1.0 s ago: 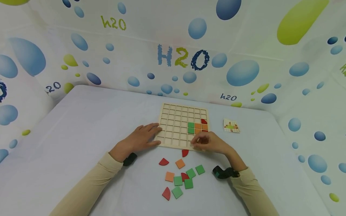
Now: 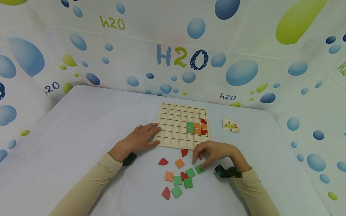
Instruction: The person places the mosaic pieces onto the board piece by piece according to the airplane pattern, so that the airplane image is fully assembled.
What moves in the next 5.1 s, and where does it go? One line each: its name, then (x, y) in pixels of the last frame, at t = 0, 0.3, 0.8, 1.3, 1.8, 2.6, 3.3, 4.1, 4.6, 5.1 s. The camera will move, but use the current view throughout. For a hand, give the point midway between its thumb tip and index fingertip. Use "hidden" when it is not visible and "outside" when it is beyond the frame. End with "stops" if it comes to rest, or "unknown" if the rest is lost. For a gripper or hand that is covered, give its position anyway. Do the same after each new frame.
green square tile: (200, 169) (200, 169) (199, 167) (197, 163) (195, 159) (191, 149) (188, 141) (187, 132) (184, 130) (183, 130)
right hand: (193, 166) (194, 170) (194, 168) (194, 164) (193, 161) (189, 150) (185, 142) (184, 134) (181, 133) (180, 132)

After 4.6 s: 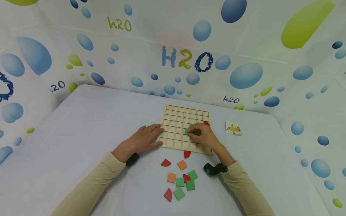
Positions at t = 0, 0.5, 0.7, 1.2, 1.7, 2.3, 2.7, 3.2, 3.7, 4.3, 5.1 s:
green square tile: (192, 175) (192, 175) (192, 175) (192, 175) (192, 175) (192, 175) (192, 175) (192, 175) (192, 174) (192, 171) (191, 167)
right hand: (184, 134) (183, 134) (183, 134) (184, 136) (184, 140) (184, 147) (185, 158) (188, 169) (188, 172) (187, 172) (188, 169)

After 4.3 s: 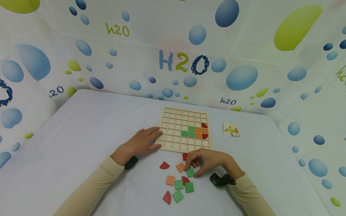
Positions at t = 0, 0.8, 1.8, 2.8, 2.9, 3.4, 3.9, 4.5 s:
green square tile: (190, 172) (190, 168) (188, 156) (187, 141) (188, 140) (188, 134) (187, 131) (185, 128)
right hand: (186, 173) (187, 170) (185, 158) (185, 141) (185, 140) (185, 135) (185, 132) (183, 130)

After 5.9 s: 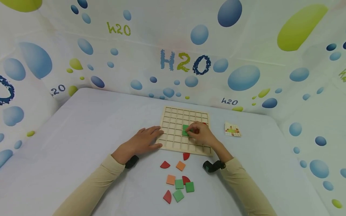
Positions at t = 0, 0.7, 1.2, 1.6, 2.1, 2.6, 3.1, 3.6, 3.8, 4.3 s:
orange square tile: (181, 166) (181, 166) (181, 166) (181, 166) (181, 166) (182, 168) (183, 164) (183, 158) (184, 155) (185, 148)
right hand: (183, 133) (183, 139) (180, 147) (180, 153) (178, 164) (178, 169) (178, 166) (178, 159) (179, 156) (179, 150)

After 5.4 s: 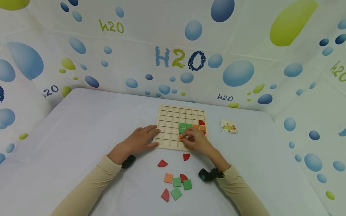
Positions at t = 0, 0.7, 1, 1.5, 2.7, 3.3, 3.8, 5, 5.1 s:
red quarter-circle tile: (186, 157) (186, 157) (186, 157) (186, 157) (184, 152) (183, 147) (182, 143) hidden hidden
right hand: (178, 140) (176, 140) (177, 142) (178, 152) (181, 154) (180, 150) (178, 146) (175, 151) (174, 152)

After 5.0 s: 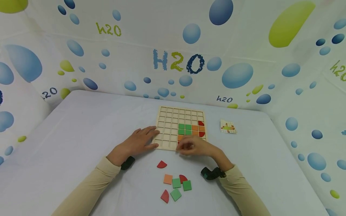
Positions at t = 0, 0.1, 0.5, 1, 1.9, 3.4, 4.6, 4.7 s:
orange square tile: (168, 179) (168, 179) (168, 179) (168, 179) (167, 177) (171, 168) (178, 144) (179, 143)
right hand: (174, 153) (173, 154) (169, 162) (164, 174) (163, 176) (169, 169) (173, 146) (174, 145)

